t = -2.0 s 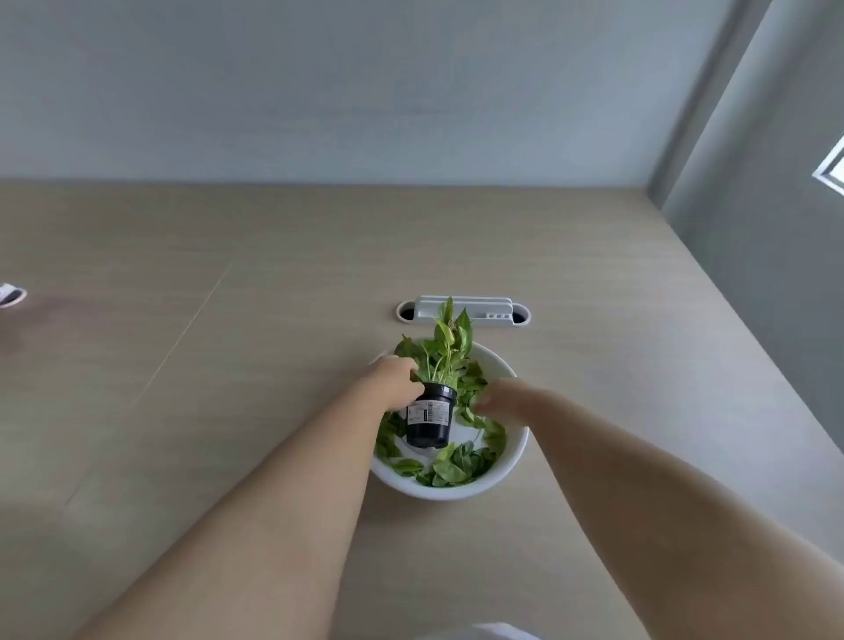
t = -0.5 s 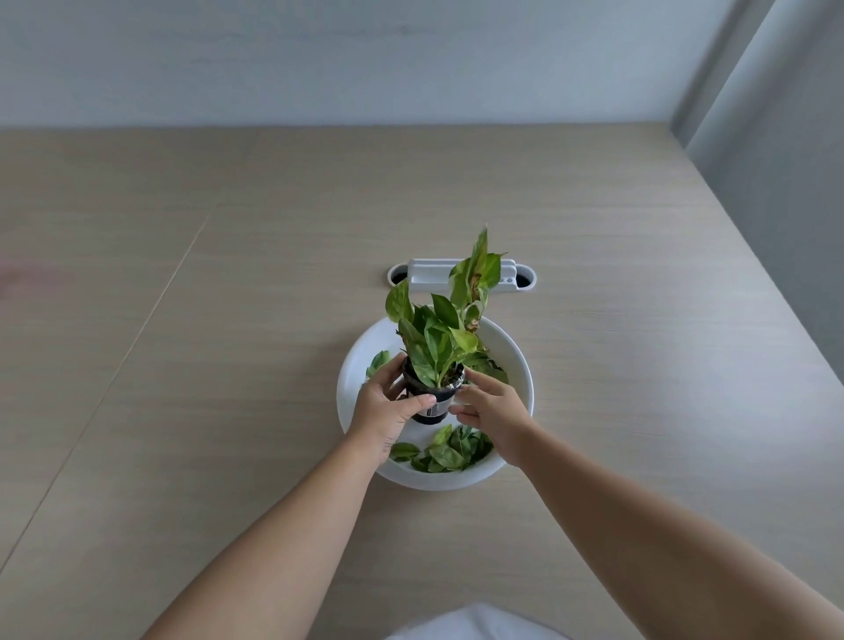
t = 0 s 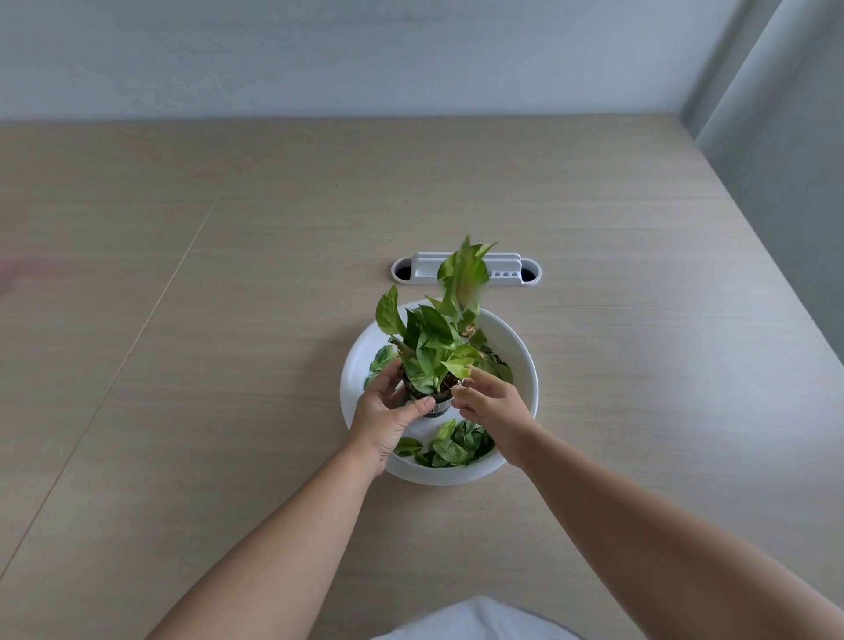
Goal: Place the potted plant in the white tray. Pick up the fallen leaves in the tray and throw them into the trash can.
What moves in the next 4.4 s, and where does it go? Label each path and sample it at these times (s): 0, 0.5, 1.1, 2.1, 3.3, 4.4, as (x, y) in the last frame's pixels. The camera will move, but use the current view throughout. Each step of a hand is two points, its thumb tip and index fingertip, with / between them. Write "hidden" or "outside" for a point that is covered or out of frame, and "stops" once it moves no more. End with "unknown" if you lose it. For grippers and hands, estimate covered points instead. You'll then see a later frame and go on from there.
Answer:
bunch of loose green leaves: (407, 446) (407, 446) (407, 446) (407, 446) (419, 447) (454, 448)
bunch of loose green leaves: (456, 445) (456, 445) (456, 445) (456, 445) (479, 441) (494, 428)
left hand: (432, 407)/(413, 364) (433, 410)/(409, 370) (434, 410)/(409, 368) (371, 460)/(374, 444) (434, 453)/(427, 415) (464, 451)/(440, 421)
right hand: (452, 391)/(455, 371) (452, 398)/(460, 374) (455, 397)/(467, 372) (481, 483)/(476, 470) (486, 448)/(482, 413) (507, 431)/(491, 425)

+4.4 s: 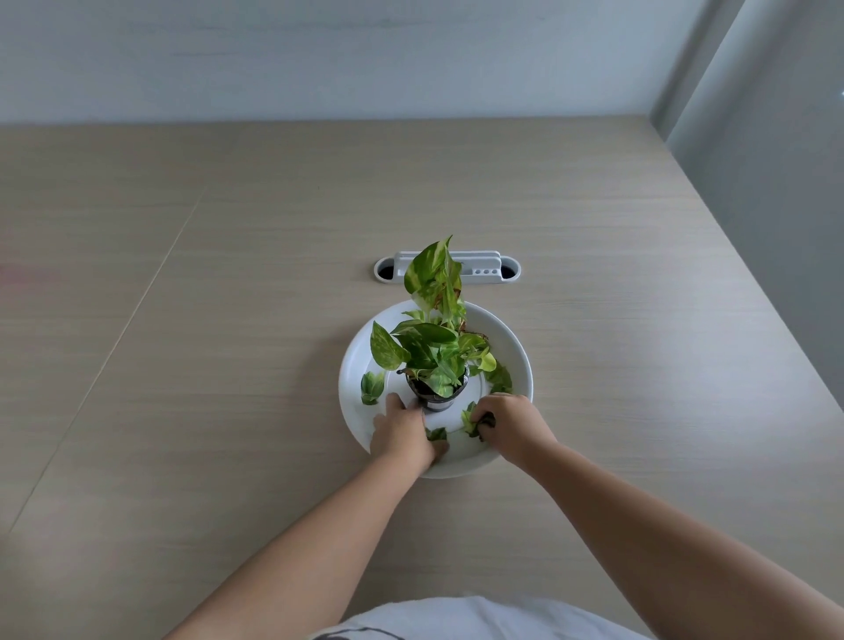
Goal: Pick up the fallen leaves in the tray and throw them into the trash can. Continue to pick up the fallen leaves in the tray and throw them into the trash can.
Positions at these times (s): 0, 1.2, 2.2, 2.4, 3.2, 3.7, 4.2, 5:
bunch of loose green leaves: (434, 435) (430, 501) outside outside outside hidden hidden hidden
bunch of loose green leaves: (476, 420) (536, 468) outside outside outside hidden hidden hidden
left hand: (448, 443)/(423, 415) (457, 456)/(448, 445) outside outside outside outside (718, 583)/(724, 593) (403, 409)/(411, 415)
right hand: (489, 422)/(474, 417) (537, 467)/(542, 457) outside outside outside outside outside (501, 439)/(488, 433)

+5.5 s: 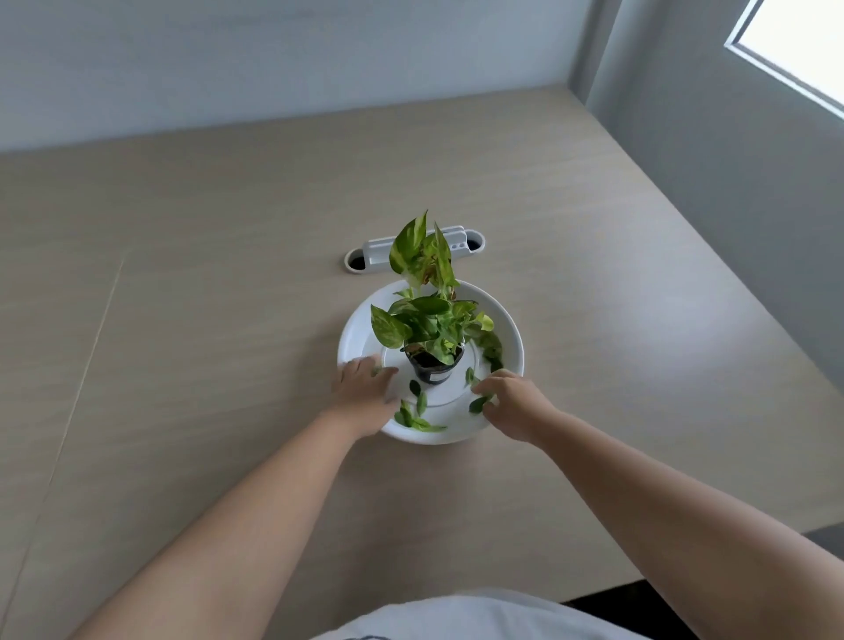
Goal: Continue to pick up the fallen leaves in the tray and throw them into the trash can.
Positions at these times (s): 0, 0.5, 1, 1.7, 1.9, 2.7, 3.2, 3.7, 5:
small bunch of green leaves: (415, 416) (415, 416) (422, 415) (424, 419) (426, 420) (408, 407) (414, 409) hidden (400, 404)
small bunch of green leaves: (477, 396) (474, 400) (468, 411) (468, 408) (470, 400) (470, 402) (465, 407) (468, 400) (483, 395)
left hand: (397, 396)/(395, 364) (397, 393)/(393, 394) (421, 398)/(415, 400) (426, 400)/(395, 364) (438, 422)/(400, 372) (412, 411)/(392, 384) (410, 411)/(397, 392) (384, 395)/(400, 396) (382, 396)/(387, 397)
right hand: (489, 403)/(475, 388) (477, 390)/(465, 376) (477, 389)/(475, 403) (475, 383)/(472, 377) (453, 405)/(471, 375) (453, 416)/(470, 373) (470, 402)/(468, 398) (482, 396)/(472, 398) (487, 395)/(484, 389)

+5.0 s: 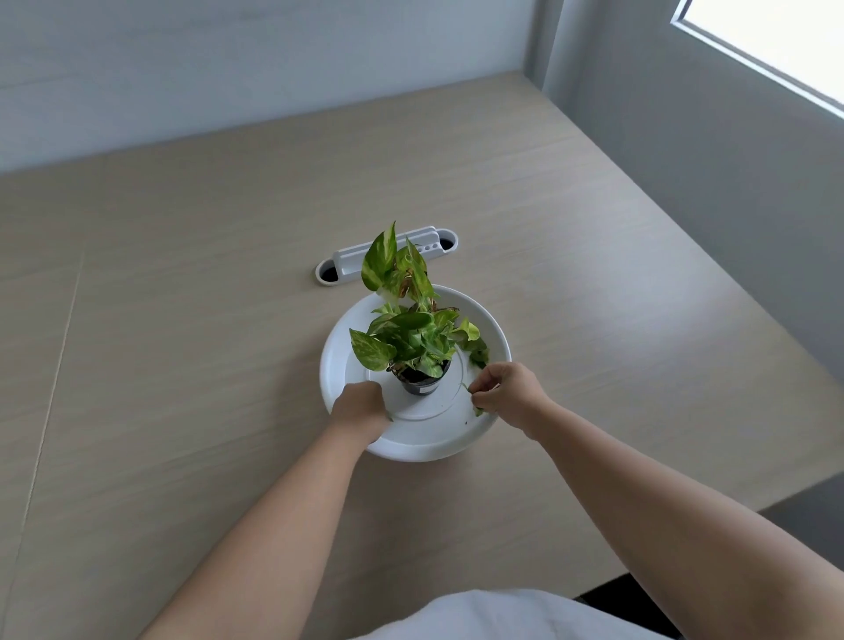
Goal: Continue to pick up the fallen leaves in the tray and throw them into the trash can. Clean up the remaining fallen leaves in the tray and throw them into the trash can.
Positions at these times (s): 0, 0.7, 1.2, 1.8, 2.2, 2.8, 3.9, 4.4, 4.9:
round white tray: (415, 373) (415, 373) (415, 373) (415, 373) (415, 373) (415, 373) (413, 372) (414, 374) (396, 372)
small bunch of green leaves: (389, 418) (549, 462) (769, 555) (787, 589) (769, 594) hidden hidden hidden hidden
small bunch of green leaves: (473, 400) (565, 429) (798, 564) (802, 613) (775, 599) hidden hidden hidden hidden
left hand: (370, 413)/(375, 413) (544, 471)/(540, 458) (750, 558)/(761, 551) (786, 575)/(787, 573) (792, 582)/(779, 564) (777, 572)/(780, 564) (546, 422)/(550, 400) (460, 450)/(477, 420) (320, 449)/(341, 423)
right hand: (477, 400)/(473, 394) (563, 434)/(574, 429) (790, 565)/(806, 561) (800, 614)/(810, 605) (808, 609)/(796, 593) (836, 620)/(804, 566) (682, 427)/(669, 421) (559, 362)/(542, 357) (472, 416)/(456, 400)

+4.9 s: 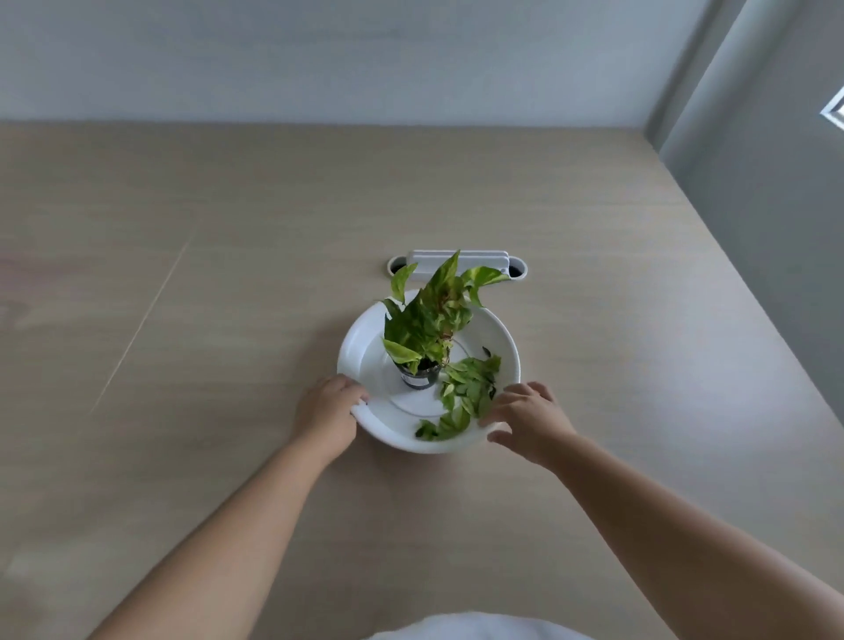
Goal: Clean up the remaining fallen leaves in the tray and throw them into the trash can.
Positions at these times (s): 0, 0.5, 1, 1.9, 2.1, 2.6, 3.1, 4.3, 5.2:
small bunch of green leaves: (440, 426) (440, 426) (430, 438) (416, 430) (407, 426) (403, 421) (405, 428) (460, 455) outside
bunch of loose green leaves: (467, 389) (467, 389) (460, 419) (443, 437) (434, 440) (440, 433) (437, 436) (519, 430) outside
left hand: (340, 415)/(365, 399) (422, 425)/(413, 401) (418, 439)/(429, 434) (424, 429)/(398, 399) (406, 418)/(394, 403) (414, 424)/(389, 402) (396, 433)/(390, 415) (471, 459)/(469, 441) outside
right hand: (485, 433)/(475, 415) (430, 467)/(430, 446) (478, 431)/(467, 421) (435, 440)/(435, 419) (440, 437)/(444, 449) (420, 442)/(443, 418) (438, 439)/(443, 426) (517, 426)/(517, 419) outside

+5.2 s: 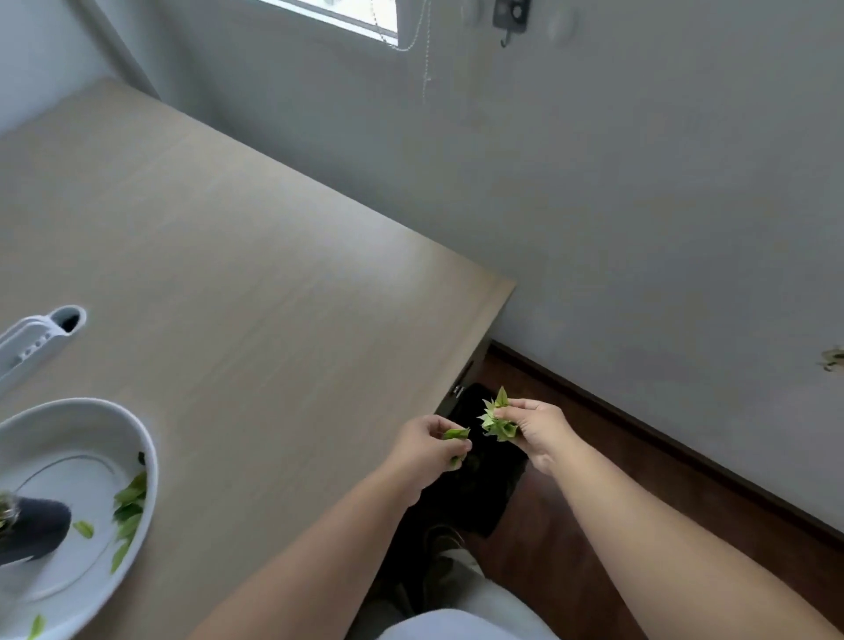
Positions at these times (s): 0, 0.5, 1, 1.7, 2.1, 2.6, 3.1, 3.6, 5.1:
round white tray: (55, 515) (55, 515) (55, 515) (55, 515) (48, 525) (31, 548) outside stops
small bunch of green leaves: (456, 442) (483, 442) hidden hidden hidden hidden hidden hidden hidden
bunch of loose green leaves: (498, 417) (526, 437) (502, 442) hidden hidden hidden hidden hidden hidden
few loose green leaves: (129, 512) (129, 512) (129, 512) (129, 512) (129, 512) (129, 512) (129, 512) (95, 570) (87, 589)
left hand: (471, 447)/(464, 440) (493, 444)/(487, 445) (494, 420)/(501, 440) (315, 443)/(325, 435) (141, 577)/(133, 572) outside/(85, 612) outside (25, 614)/(42, 566) (35, 623)/(26, 603)
right hand: (491, 417)/(495, 408) (517, 435)/(518, 428) (539, 430)/(539, 436) (414, 394)/(395, 394) (253, 467)/(230, 482) (166, 528)/(129, 517) (157, 566)/(100, 550) (141, 587)/(95, 564) (60, 567)/(111, 515)

